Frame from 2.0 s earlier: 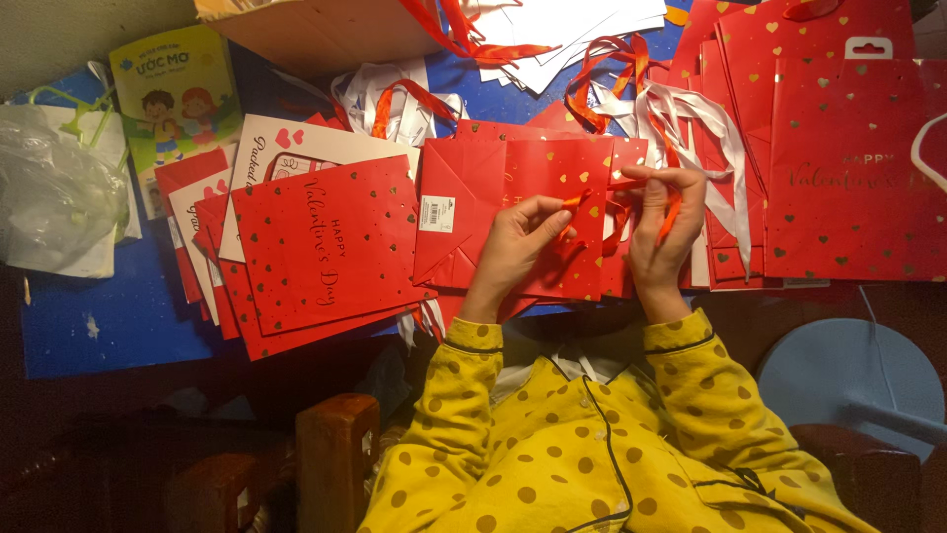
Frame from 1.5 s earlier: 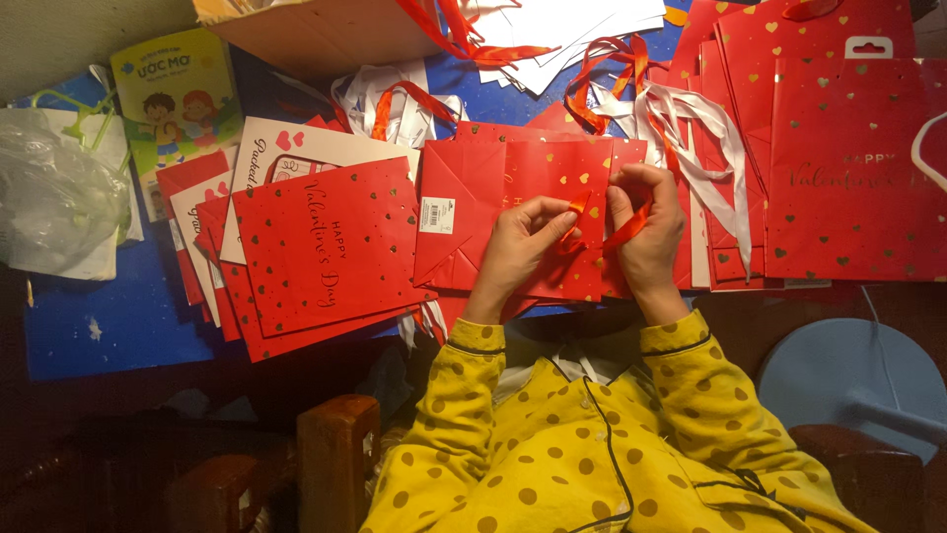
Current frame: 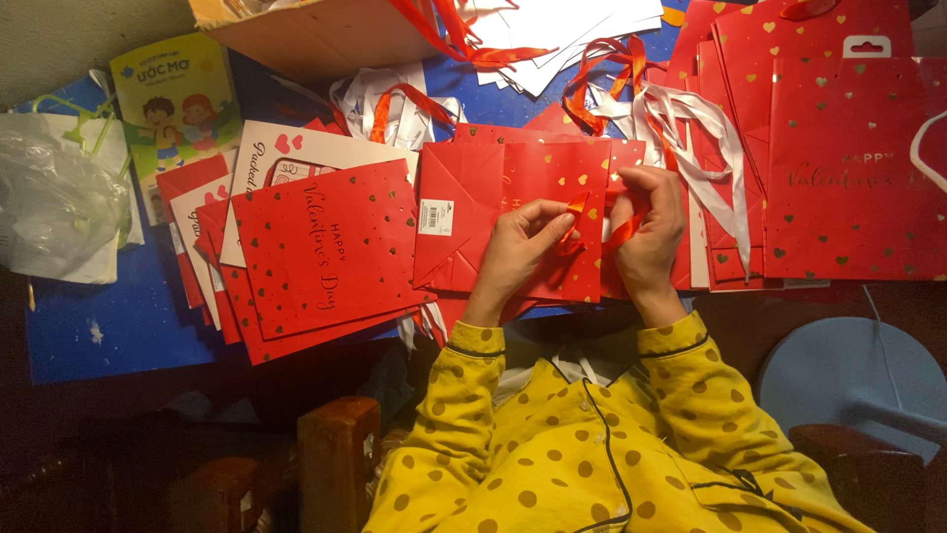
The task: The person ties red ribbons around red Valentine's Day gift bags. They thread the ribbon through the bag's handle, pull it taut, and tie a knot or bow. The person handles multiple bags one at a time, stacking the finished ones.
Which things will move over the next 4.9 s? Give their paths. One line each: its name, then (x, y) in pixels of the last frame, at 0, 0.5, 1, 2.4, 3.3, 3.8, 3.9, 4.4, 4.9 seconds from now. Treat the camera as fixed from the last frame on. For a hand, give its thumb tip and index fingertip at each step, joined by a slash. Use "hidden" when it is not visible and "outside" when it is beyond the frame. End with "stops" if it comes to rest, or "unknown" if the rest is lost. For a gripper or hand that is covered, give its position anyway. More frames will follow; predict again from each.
red satin ribbon: (574, 215) (565, 215) (565, 215) (584, 217) (584, 218) (593, 223) (594, 223) (595, 221) (589, 215)
left hand: (567, 217)/(574, 212) (552, 207)/(561, 199) (551, 206)/(560, 199) (567, 221)/(572, 196) (569, 221)/(572, 201) (590, 222)/(586, 219) (593, 224)/(586, 223) (592, 223)/(581, 219) (605, 230)/(571, 187)
right hand: (619, 194)/(622, 171) (604, 197)/(607, 187) (602, 191)/(611, 194) (625, 183)/(634, 170) (649, 186)/(641, 183) (635, 185)/(632, 177) (624, 188)/(626, 172) (637, 185)/(637, 181) (680, 199)/(680, 192)

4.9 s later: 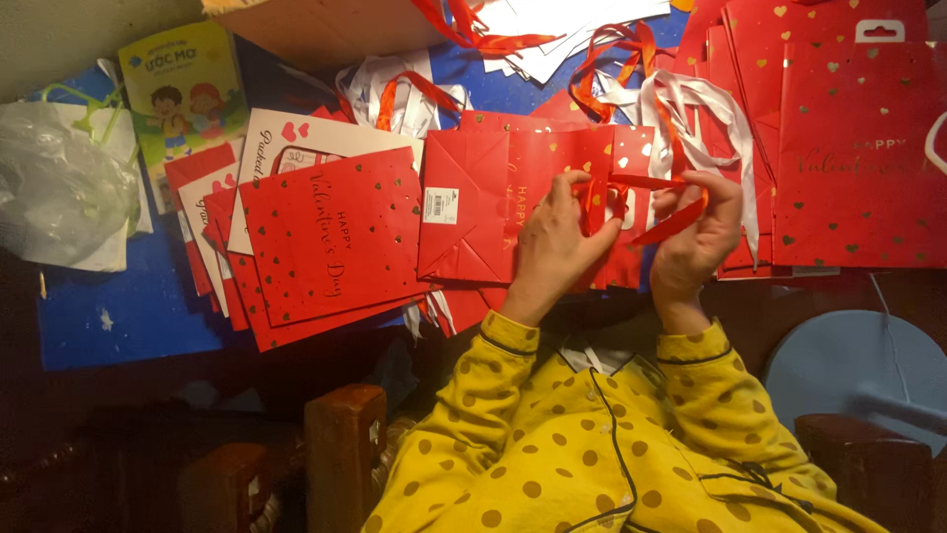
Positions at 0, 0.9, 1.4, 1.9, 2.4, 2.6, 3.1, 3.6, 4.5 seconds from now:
red Valentine gift bag with barcode sticker: (525, 207) (521, 211) (555, 210) (504, 183) (511, 187) (502, 188) (649, 177) stops
red Valentine gift bag with gold hearts: (334, 237) (334, 237) (334, 237) (334, 237) (316, 221) (318, 219) (314, 221) (329, 231) (530, 204)
red satin ribbon: (596, 203) (551, 208) (620, 186) stops
left hand: (612, 218)/(578, 175) (536, 216)/(527, 182) (593, 212)/(566, 164) (595, 198)/(581, 146) (433, 188)/(428, 160) (429, 211)/(423, 182) (436, 225)/(397, 192) (404, 226)/(394, 194) (589, 214)/(578, 171)
right hand: (689, 187)/(689, 180) (626, 220)/(641, 172) (625, 224)/(653, 172) (554, 234)/(557, 187) (565, 247)/(571, 190) (555, 237)/(568, 176) (452, 256)/(434, 212) (459, 262)/(442, 216) (720, 207)/(718, 194)

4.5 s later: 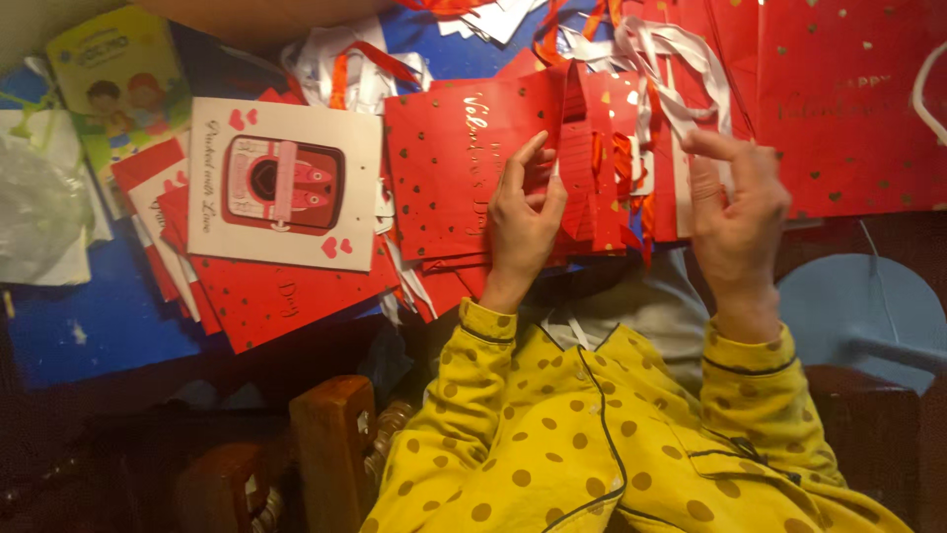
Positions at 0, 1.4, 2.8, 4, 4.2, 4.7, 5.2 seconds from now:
red satin ribbon: hidden (609, 195) (565, 192) (572, 198) (568, 198) (549, 190) (560, 205)
left hand: (559, 174)/(544, 128) (572, 193)/(559, 165) (554, 189)/(554, 163) (564, 199)/(558, 191) (556, 195)/(550, 197) (532, 180)/(529, 184) (551, 193)/(547, 165)
right hand: (693, 155)/(691, 141) (624, 233)/(623, 215) (574, 193)/(575, 186) (582, 205)/(588, 192) (580, 205)/(586, 190) (578, 201)/(581, 182) (579, 200)/(576, 178)

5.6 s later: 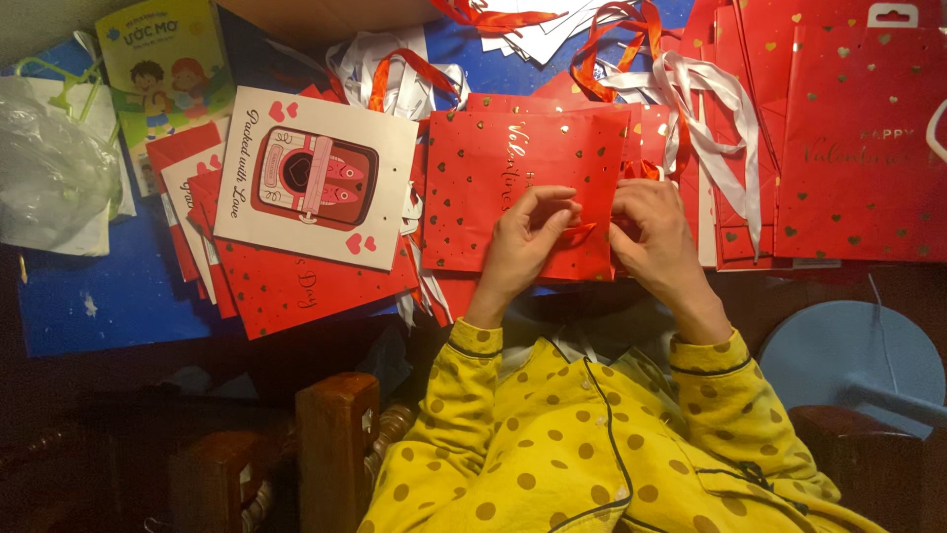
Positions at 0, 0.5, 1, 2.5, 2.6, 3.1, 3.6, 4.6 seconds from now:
red satin ribbon: (579, 230) (586, 223) (566, 213) (572, 206) (569, 203) (547, 185) (547, 183) (531, 193)
left hand: (566, 214)/(572, 195) (578, 225)/(578, 207) (562, 218)/(558, 190) (583, 225)/(578, 208) (589, 226)/(578, 207) (572, 205)/(567, 207) (585, 220)/(579, 209) (578, 218)/(581, 210)
right hand: (604, 223)/(602, 206) (607, 214)/(609, 211) (598, 220)/(605, 212) (605, 219)/(612, 218) (605, 221)/(612, 218) (605, 220)/(612, 219) (605, 220)/(615, 219) (607, 241)/(601, 225)

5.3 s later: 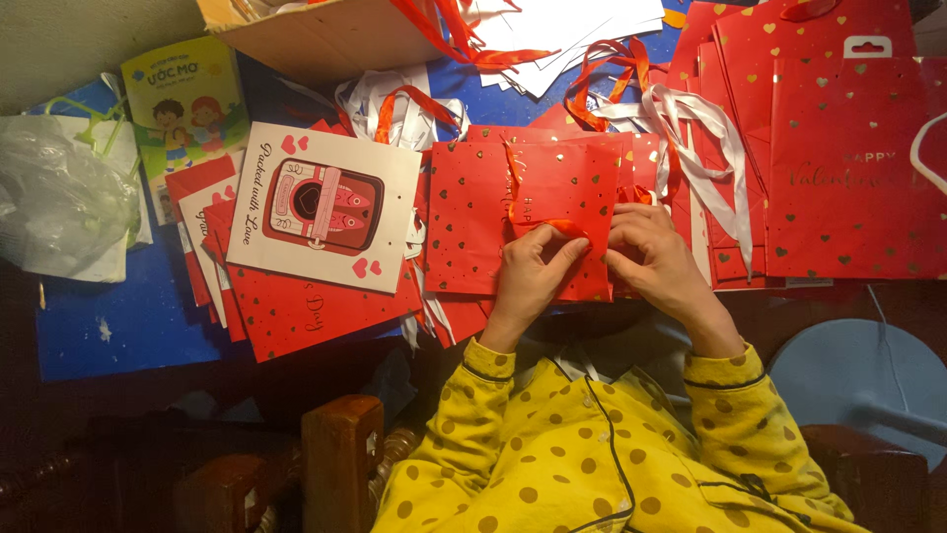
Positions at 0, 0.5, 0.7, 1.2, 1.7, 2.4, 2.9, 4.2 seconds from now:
red satin ribbon: (524, 224) (519, 223) (519, 222) (515, 210) (514, 211) (503, 215) (505, 213) (500, 242)
left hand: (584, 240)/(576, 239) (580, 238)/(571, 241) (579, 240)/(573, 237) (556, 224)/(555, 224) (578, 242)/(573, 238) (564, 234)/(565, 233) (562, 237)/(565, 231) (398, 212)/(408, 193)

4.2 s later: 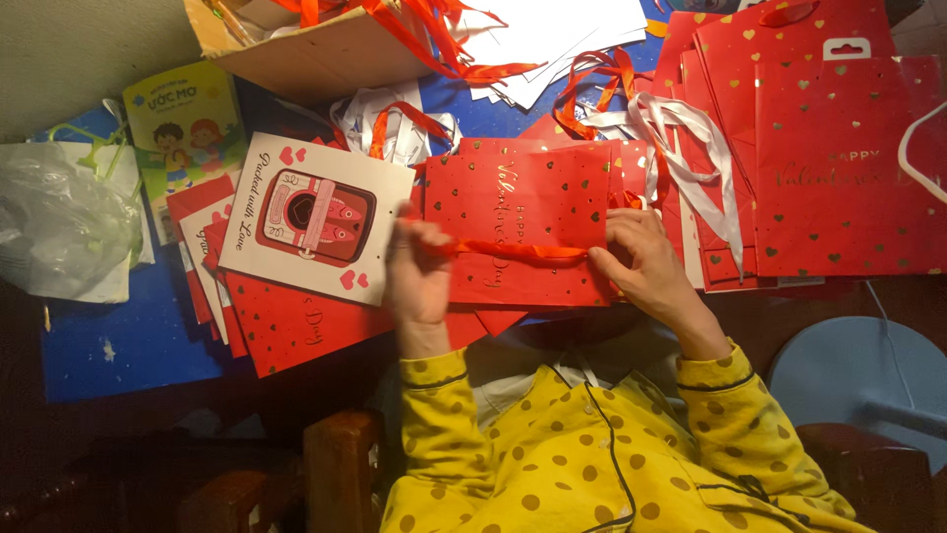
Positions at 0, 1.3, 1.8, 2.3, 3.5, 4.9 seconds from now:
red satin ribbon: (496, 250) (575, 269) (547, 305) (551, 249) (564, 242) (552, 233)
left hand: (394, 224)/(404, 205) (610, 314)/(626, 300) (523, 263)/(541, 257) (561, 213)/(564, 202) (576, 203)/(576, 195) (554, 204)/(560, 188)
right hand: (593, 255)/(591, 238) (596, 253)/(608, 192) (605, 266)/(584, 262) (602, 250)/(607, 195) (596, 207)/(597, 191) (619, 186)/(621, 174)

